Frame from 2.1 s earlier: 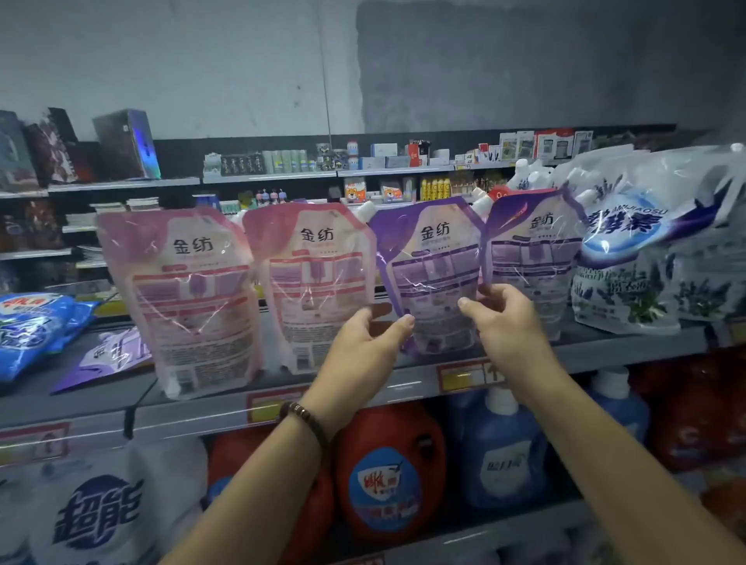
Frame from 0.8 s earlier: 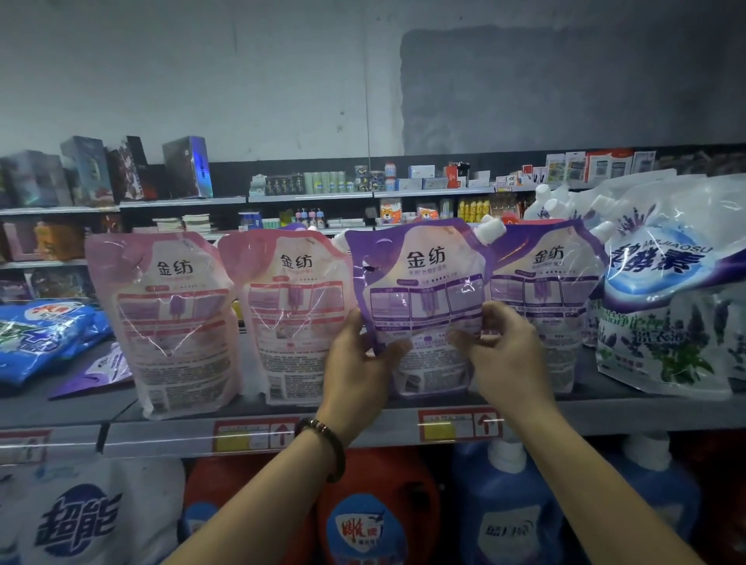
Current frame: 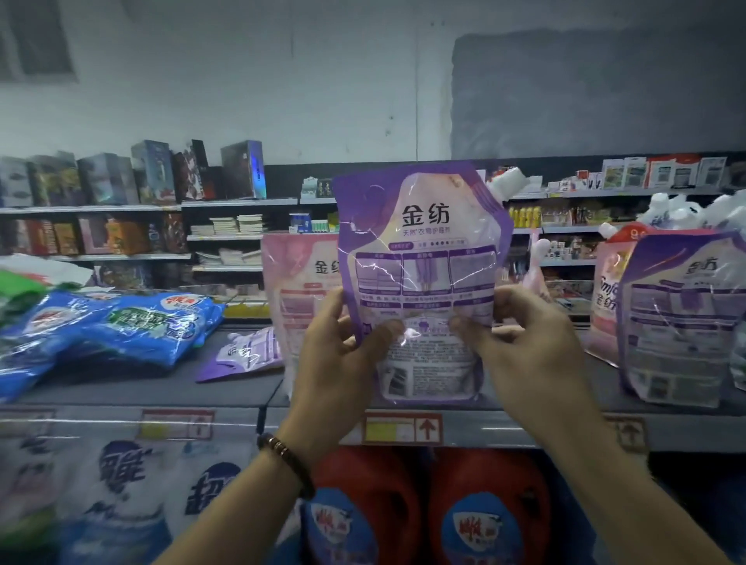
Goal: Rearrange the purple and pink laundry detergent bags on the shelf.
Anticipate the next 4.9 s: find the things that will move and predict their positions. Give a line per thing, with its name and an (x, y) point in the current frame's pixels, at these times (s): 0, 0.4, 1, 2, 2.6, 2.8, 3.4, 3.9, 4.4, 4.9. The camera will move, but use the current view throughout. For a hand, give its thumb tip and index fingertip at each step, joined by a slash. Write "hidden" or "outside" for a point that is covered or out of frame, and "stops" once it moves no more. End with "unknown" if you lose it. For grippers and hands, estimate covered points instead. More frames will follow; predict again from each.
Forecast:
purple spouted detergent pouch: (424, 283) (281, 294) (215, 308) (219, 317) (211, 321) stops
pink spouted detergent pouch: (297, 297) (297, 297) (297, 297) (297, 297) (297, 297) (297, 297) (334, 317) (334, 308) (429, 280) (541, 277)
left hand: (396, 326)/(385, 301) (242, 333)/(232, 309) (176, 333)/(162, 317) (184, 340)/(181, 334) (252, 355)/(237, 323) (293, 358)/(269, 322) (319, 363)/(299, 332) (305, 355)/(285, 333) (401, 327)/(384, 301) (518, 327)/(501, 319)
right hand: (451, 317)/(464, 310) (295, 326)/(309, 321) (219, 333)/(226, 322) (221, 349)/(227, 329) (313, 335)/(342, 316) (336, 333)/(358, 320) (345, 332)/(360, 331) (336, 329)/(355, 323) (449, 307)/(472, 293) (578, 310)/(602, 294)

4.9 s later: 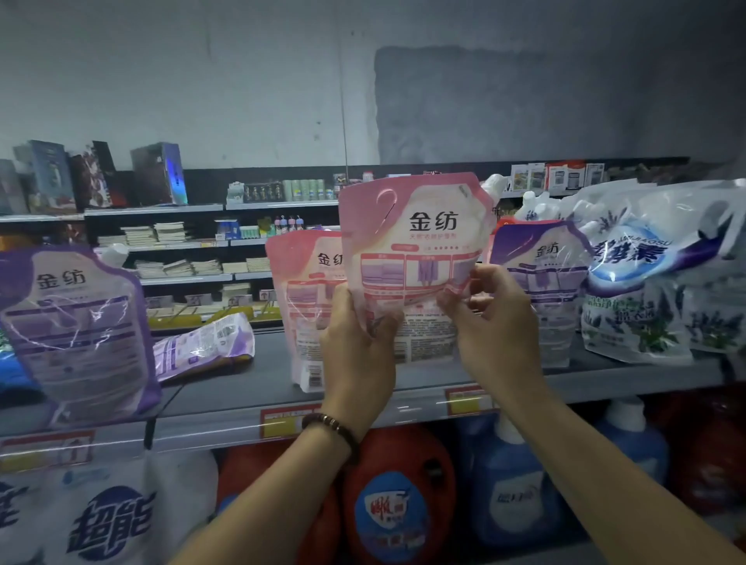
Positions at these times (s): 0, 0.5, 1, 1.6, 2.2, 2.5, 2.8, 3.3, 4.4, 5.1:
pink spouted detergent pouch: (414, 266) (451, 297) (451, 301) (451, 299) (428, 294) stops
purple spouted detergent pouch: (543, 287) (543, 287) (543, 287) (543, 287) (543, 287) (543, 287) (533, 291) (535, 293) (523, 253) (297, 287)
left hand: (392, 311)/(375, 304) (415, 324)/(410, 326) (425, 319)/(415, 318) (438, 329)/(420, 315) (542, 338)/(518, 296) (553, 326)/(527, 303) (548, 320)/(523, 305) (523, 328)/(509, 310) (501, 283)/(478, 263) (262, 323)/(248, 300)
right hand: (439, 291)/(458, 276) (467, 313)/(481, 304) (467, 315)/(473, 317) (468, 314)/(469, 310) (538, 303)/(557, 293) (571, 298)/(593, 282) (559, 302)/(567, 295) (560, 308)/(573, 295) (554, 267)/(580, 252) (314, 305)/(338, 289)

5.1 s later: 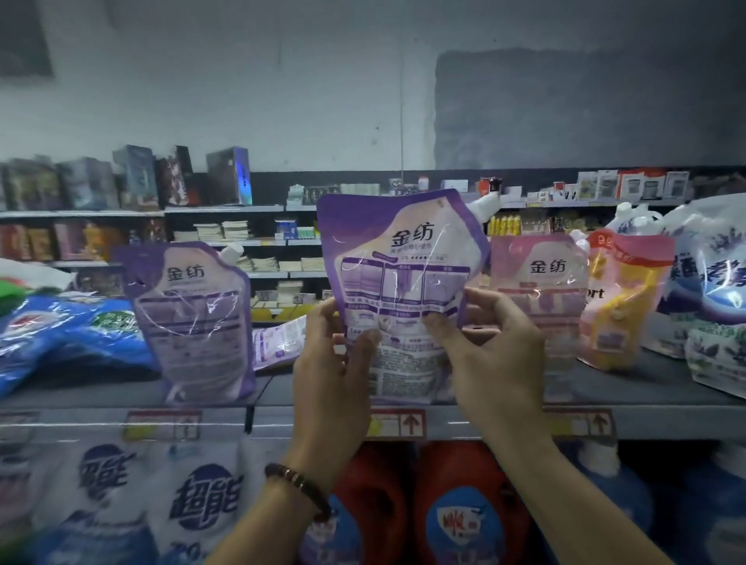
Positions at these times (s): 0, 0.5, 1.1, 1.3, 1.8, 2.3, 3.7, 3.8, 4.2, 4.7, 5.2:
purple spouted detergent pouch: (403, 294) (315, 320) (310, 319) (310, 320) (310, 319) (297, 326) stops
pink spouted detergent pouch: (423, 315) (423, 315) (423, 315) (423, 315) (423, 315) (423, 315) (432, 298) (452, 287) (581, 286) (680, 299) (660, 316)
left hand: (371, 327)/(359, 304) (275, 347)/(262, 327) (276, 345)/(264, 333) (275, 340)/(262, 328) (293, 353)/(262, 325) (393, 360)/(370, 316) (433, 341)/(403, 307) (451, 334)/(419, 300) (572, 332)/(529, 292) (661, 333)/(634, 301) (647, 343)/(621, 315)
right hand: (425, 313)/(452, 300) (324, 338)/(352, 321) (321, 328)/(346, 307) (326, 323)/(345, 309) (327, 341)/(343, 315) (417, 332)/(448, 305) (468, 307)/(501, 272) (491, 304)/(522, 266) (628, 296)/(647, 258) (716, 302)/(720, 284) (684, 324)/(695, 300)

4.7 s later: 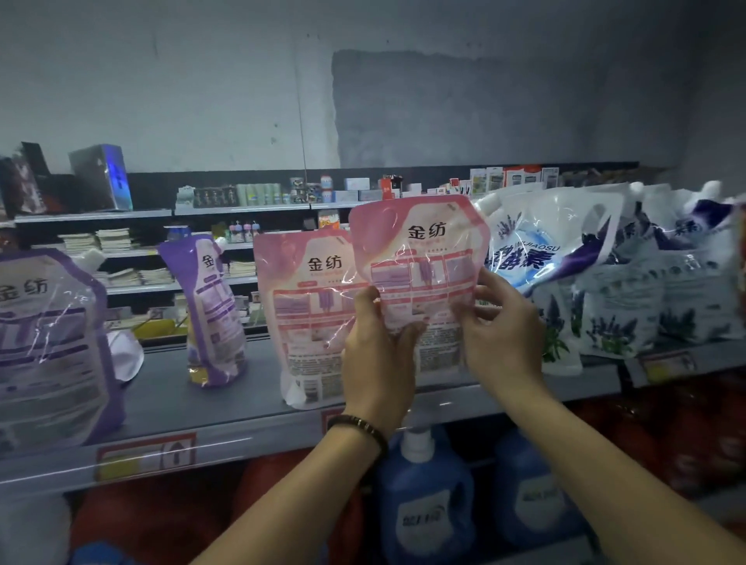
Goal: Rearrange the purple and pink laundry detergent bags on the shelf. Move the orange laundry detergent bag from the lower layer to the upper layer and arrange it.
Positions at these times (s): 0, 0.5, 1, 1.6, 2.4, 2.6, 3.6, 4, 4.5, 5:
pink spouted detergent pouch: (420, 288) (429, 304) (428, 305) (419, 306) hidden hidden hidden hidden hidden hidden
left hand: (418, 321)/(387, 293) (425, 331)/(403, 305) (427, 345)/(410, 315) (500, 436)/(490, 409) outside outside outside outside outside outside
right hand: (454, 287)/(461, 269) (455, 309)/(468, 285) (454, 322)/(466, 304) (554, 445)/(557, 425) outside outside outside outside outside outside

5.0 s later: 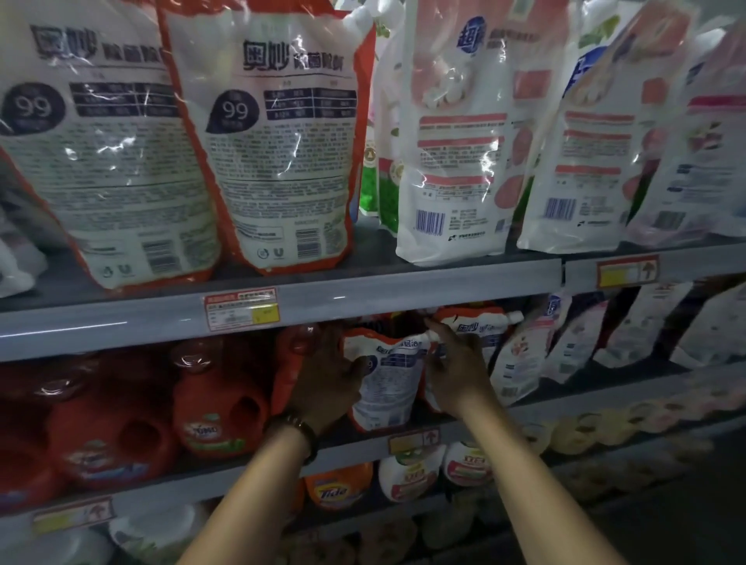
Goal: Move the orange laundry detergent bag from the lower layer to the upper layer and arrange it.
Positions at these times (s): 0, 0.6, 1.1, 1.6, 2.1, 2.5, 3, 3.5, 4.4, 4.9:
orange and white detergent pouch: (387, 377) (388, 389) (388, 387) (369, 379) (215, 316) outside outside outside outside outside
left hand: (364, 359)/(346, 325) (356, 358)/(355, 357) (343, 357)/(340, 359) (363, 417)/(353, 375) (212, 365)/(212, 344) outside outside outside (39, 157)/outside (80, 29)/outside
right hand: (430, 350)/(428, 316) (429, 354)/(424, 347) (429, 343)/(421, 343) (414, 299)/(414, 309) (250, 179)/(237, 167) outside outside outside (117, 252)/(127, 201) (122, 233)/(163, 158)

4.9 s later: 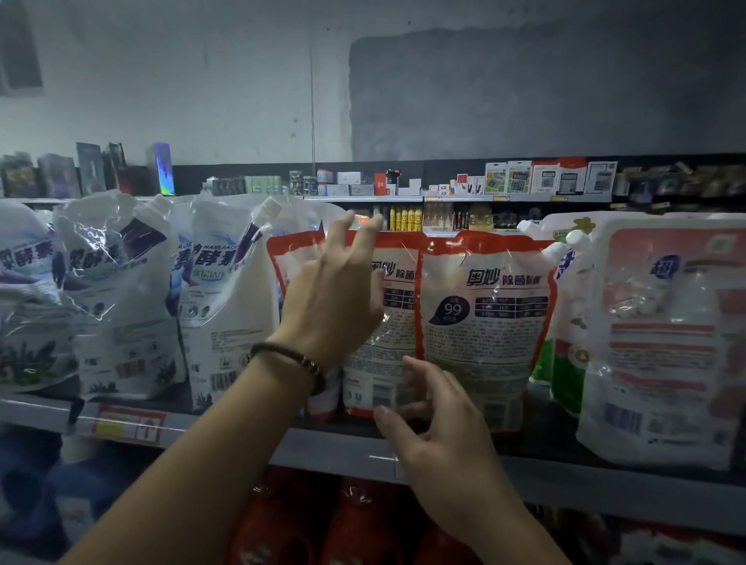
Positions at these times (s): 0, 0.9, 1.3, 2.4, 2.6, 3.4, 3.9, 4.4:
orange and white detergent pouch: (385, 324) (386, 328) (382, 325) (530, 501) (581, 520) outside outside outside
left hand: (374, 267)/(375, 213) (383, 239)/(378, 253) (372, 222)/(367, 244) (485, 352)/(480, 377) (531, 396)/(530, 418) (541, 540)/(533, 540) (542, 541)/(537, 539) (537, 524)/(534, 514)
right hand: (375, 398)/(402, 343) (388, 396)/(419, 345) (389, 399)/(416, 341) outside/(530, 530) outside/(568, 529) outside outside outside

